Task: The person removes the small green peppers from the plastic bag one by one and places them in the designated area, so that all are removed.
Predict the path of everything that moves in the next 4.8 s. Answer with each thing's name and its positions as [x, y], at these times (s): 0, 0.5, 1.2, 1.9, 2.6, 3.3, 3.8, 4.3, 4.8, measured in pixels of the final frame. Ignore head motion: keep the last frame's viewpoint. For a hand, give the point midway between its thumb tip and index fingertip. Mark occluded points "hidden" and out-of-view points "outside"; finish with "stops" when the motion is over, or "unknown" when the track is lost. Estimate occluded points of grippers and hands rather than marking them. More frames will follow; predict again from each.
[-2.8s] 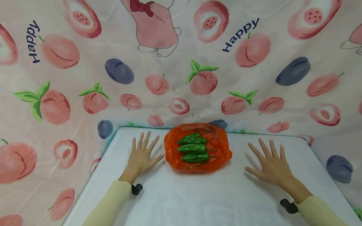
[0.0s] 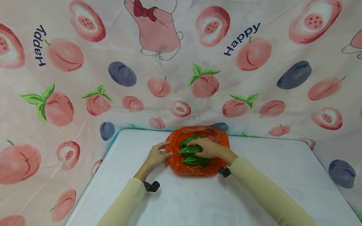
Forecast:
small green pepper: [191, 150] [192, 150] [194, 147] [196, 143] [214, 136] [230, 134] [238, 135] [240, 136] [242, 139]
right hand: [192, 151] [192, 151] [195, 150] [200, 145] [215, 138] [230, 135] [237, 135] [241, 135] [242, 137]

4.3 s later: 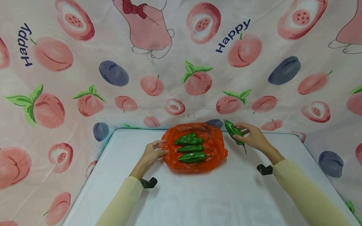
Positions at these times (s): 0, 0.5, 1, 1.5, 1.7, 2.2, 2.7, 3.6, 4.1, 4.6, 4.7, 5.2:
small green pepper: [234, 132] [236, 135] [236, 138] [236, 140] stops
right hand: [234, 131] [236, 133] [236, 136] [236, 138] [236, 138] [236, 139] [236, 139] [237, 140] [240, 140] [242, 138] [243, 137] [243, 134]

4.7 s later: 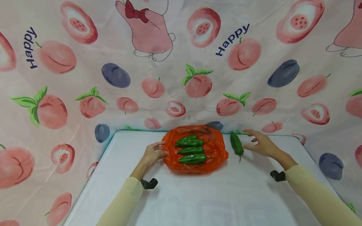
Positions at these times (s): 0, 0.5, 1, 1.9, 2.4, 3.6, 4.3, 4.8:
right hand: [243, 139] [243, 135] [240, 134] [226, 133] [215, 136] [195, 148] [192, 156] [191, 159]

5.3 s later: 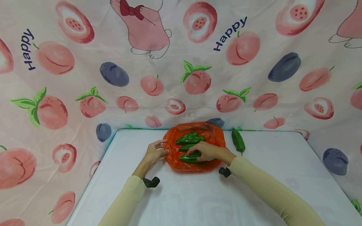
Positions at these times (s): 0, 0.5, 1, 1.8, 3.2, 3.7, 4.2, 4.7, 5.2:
small green pepper: [192, 158] [192, 158] [192, 158] [190, 147] [208, 135] [224, 133] [236, 132] [246, 134] [249, 134]
right hand: [192, 159] [192, 159] [193, 158] [190, 148] [208, 133] [223, 131] [235, 131] [245, 132] [248, 131]

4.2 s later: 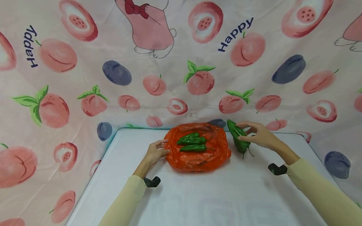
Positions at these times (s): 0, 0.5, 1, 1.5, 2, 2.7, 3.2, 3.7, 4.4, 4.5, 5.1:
small green pepper: [238, 134] [247, 135] [250, 135] [251, 137] [250, 140] [250, 141] [250, 142] stops
right hand: [237, 132] [247, 134] [251, 133] [252, 135] [251, 137] [249, 139] [249, 139] [249, 139] [253, 138] [253, 137] [251, 134]

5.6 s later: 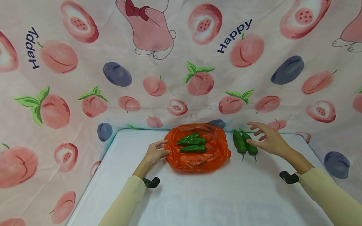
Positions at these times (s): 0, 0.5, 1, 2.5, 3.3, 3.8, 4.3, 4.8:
right hand: [247, 133] [240, 132] [231, 132] [199, 144] [195, 147] [194, 149] stops

